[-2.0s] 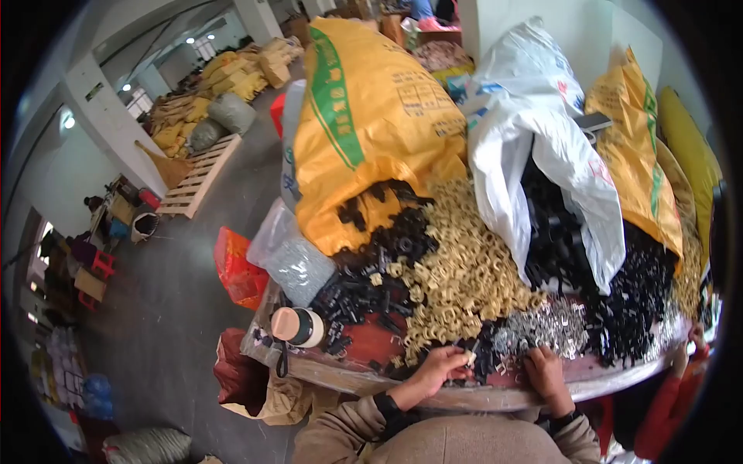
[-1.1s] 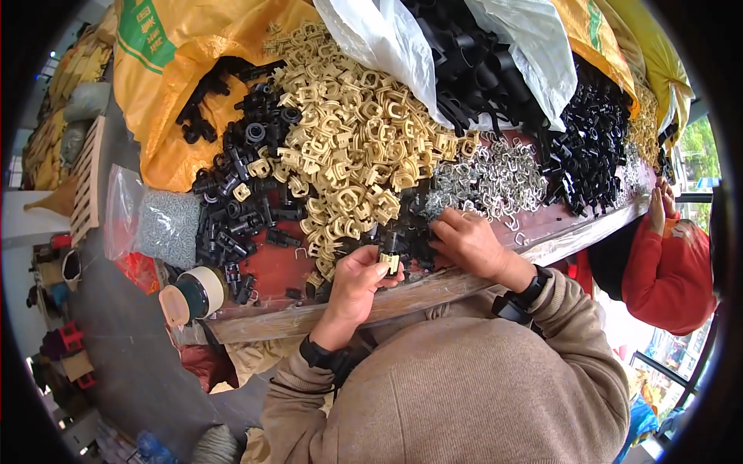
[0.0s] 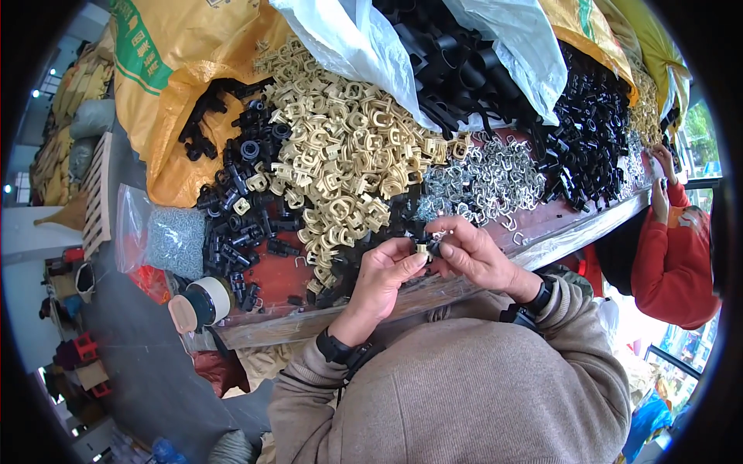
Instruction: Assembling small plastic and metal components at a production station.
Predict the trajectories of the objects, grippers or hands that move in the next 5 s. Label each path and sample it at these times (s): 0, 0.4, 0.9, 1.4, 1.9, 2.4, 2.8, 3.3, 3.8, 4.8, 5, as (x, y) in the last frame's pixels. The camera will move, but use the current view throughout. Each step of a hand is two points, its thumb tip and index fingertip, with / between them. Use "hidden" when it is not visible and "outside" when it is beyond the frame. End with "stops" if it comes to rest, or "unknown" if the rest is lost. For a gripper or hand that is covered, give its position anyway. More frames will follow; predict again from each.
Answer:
black and beige plastic latch assembly: (425, 248) (437, 253) (429, 240) (441, 251) (434, 245) (428, 237) (421, 233) (436, 244) (437, 250) (442, 262) (440, 261)
black plastic tubular housing: hidden hidden hidden hidden hidden (477, 100) (515, 192) (470, 239) (462, 254) (468, 262) (467, 267)
left hand: (418, 256)/(422, 243) (430, 259)/(437, 248) (421, 241)/(434, 242) (431, 252)/(439, 238) (425, 250)/(433, 237) (415, 243)/(424, 231) (413, 238)/(421, 225) (431, 244)/(438, 234) (437, 251)/(442, 241) (442, 264)/(448, 252) (439, 265)/(445, 253)
right hand: (445, 251)/(430, 236) (443, 269)/(440, 243) (467, 136)/(467, 131) (436, 113)/(437, 88) (442, 125)/(428, 95) (473, 111)/(468, 96) (519, 193)/(511, 182) (464, 261)/(464, 227) (462, 271)/(459, 241) (466, 280)/(458, 245) (466, 286)/(463, 249)

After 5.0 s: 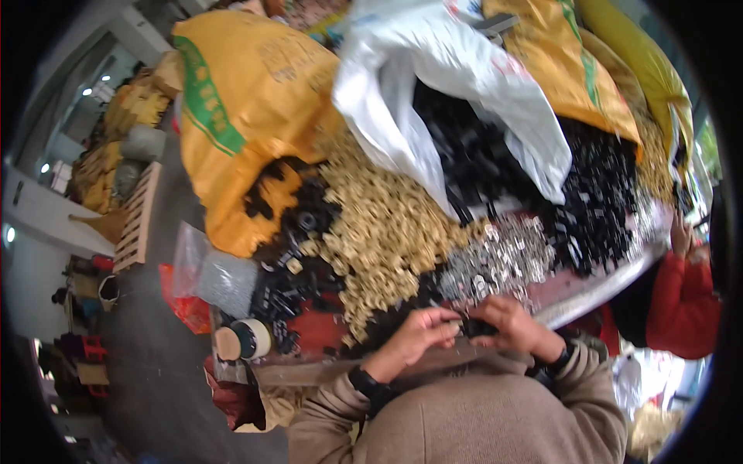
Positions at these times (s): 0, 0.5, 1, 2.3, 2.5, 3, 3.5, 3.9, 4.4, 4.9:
black plastic tubular housing: (478, 328) (478, 320) (474, 320) (482, 331) (482, 330) (483, 322) (486, 329) (473, 330) (464, 339) (466, 341)
left hand: (455, 327)/(461, 317) (450, 319)/(453, 311) (453, 321)/(455, 313) (464, 323)/(462, 304) (467, 326)/(464, 304) (472, 334)/(470, 300) (474, 340)/(469, 302) (471, 305)/(458, 275) (468, 305)/(470, 275) (468, 311)/(468, 279)
right hand: (476, 344)/(475, 313) (473, 336)/(471, 306) (474, 333)/(469, 303) (485, 360)/(460, 313) (493, 362)/(456, 317) (505, 335)/(467, 309) (500, 338)/(475, 321) (478, 345)/(461, 323) (459, 360)/(449, 327) (462, 362)/(454, 329)

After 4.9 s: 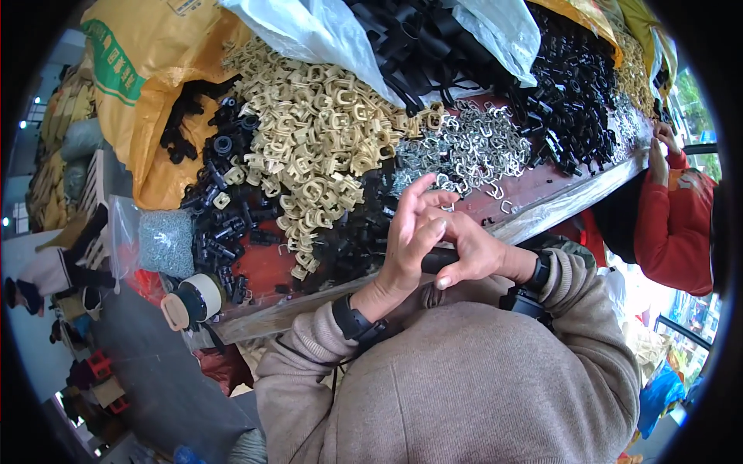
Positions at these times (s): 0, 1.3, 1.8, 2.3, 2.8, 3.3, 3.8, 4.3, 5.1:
small black plastic latch body: hidden (356, 249) (400, 230) (431, 231) (437, 240) (444, 227) (444, 210) (443, 193) (426, 196)
left hand: (436, 222)/(433, 181) (347, 253)/(361, 233) (393, 229)/(406, 219) (417, 224)/(435, 224) (436, 248)/(444, 238) (440, 236)/(451, 226) (429, 204)/(434, 203) (444, 192)/(448, 184) (415, 209)/(433, 199)
right hand: (437, 288)/(422, 245) (478, 216)/(481, 206) (479, 222)/(481, 216) (447, 253)/(449, 240) (448, 258)/(453, 249) (503, 184)/(503, 167) (515, 146)/(517, 139) (484, 176)/(477, 163) (449, 198)/(451, 205)

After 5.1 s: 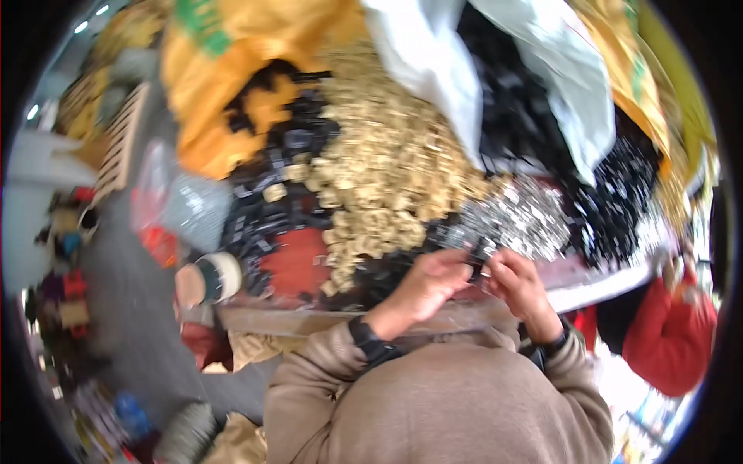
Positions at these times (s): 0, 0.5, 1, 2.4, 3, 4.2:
small black plastic latch body: (478, 258) (466, 260) (472, 267) (474, 266) (456, 267) (459, 234)
left hand: (467, 267)/(482, 261) (457, 268)/(470, 260) (459, 273)/(475, 263) (467, 277)/(476, 270) (448, 272)/(457, 264) (449, 249)/(457, 240)
right hand: (493, 263)/(492, 270) (500, 265)/(497, 273) (494, 277)/(491, 278) (482, 284)/(487, 278) (500, 243)/(498, 232) (479, 227)/(491, 231)

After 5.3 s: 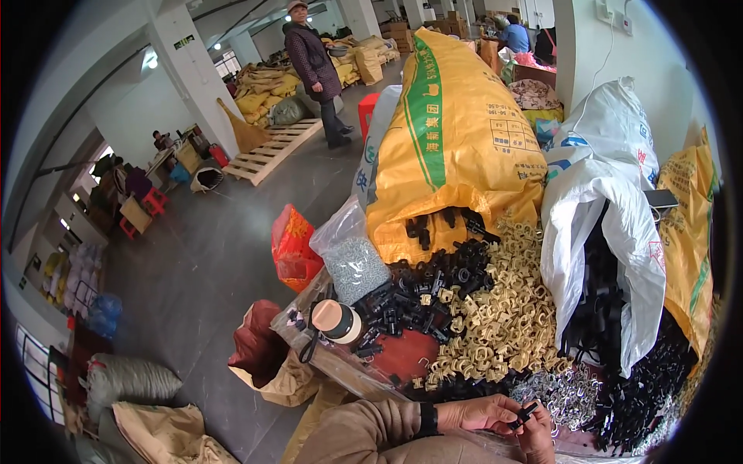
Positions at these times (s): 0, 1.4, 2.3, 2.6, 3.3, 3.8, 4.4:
small black plastic latch body: (522, 415) (518, 412) (503, 423) (500, 427) (497, 433) stops
beige plastic clip: hidden hidden (515, 421) (511, 428) (509, 434) stops
left hand: (516, 415)/(526, 419) (508, 415)/(520, 411) (509, 414)/(509, 421) (509, 417)/(503, 428) stops
right hand: (530, 411)/(527, 412) (522, 421)/(524, 415) (526, 429)/(526, 416) (514, 434)/(518, 417) (510, 435)/(511, 427) (508, 439)/(511, 429) (504, 441)/(508, 429)

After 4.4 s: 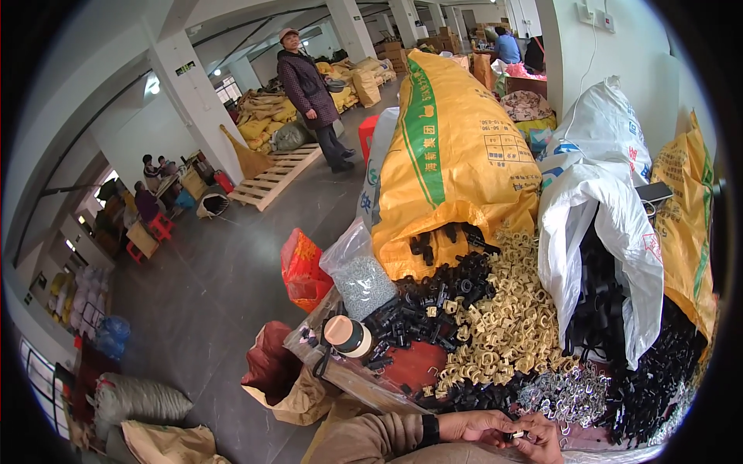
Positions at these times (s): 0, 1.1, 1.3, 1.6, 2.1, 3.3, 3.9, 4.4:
small black plastic latch body: (509, 436) (511, 415) (511, 415) (511, 414) (512, 417) (499, 415) (490, 418) (494, 408)
beige plastic clip: (518, 435) (518, 417) (518, 416) (518, 416) (519, 418) (507, 411) (496, 415) (500, 406)
left hand: (517, 425)/(515, 434) (516, 419)/(522, 416) (516, 417)/(522, 415) (517, 415)/(519, 415) (517, 417)/(520, 417) (502, 411)/(507, 411) (493, 413)/(497, 413) (495, 405)/(501, 404)
right hand: (515, 442)/(517, 430) (582, 413)/(589, 407) (593, 421)/(605, 410) (593, 427)/(605, 417) (596, 424)/(606, 415) (520, 429)/(523, 422) (501, 429)/(503, 422) (508, 422)/(510, 412)

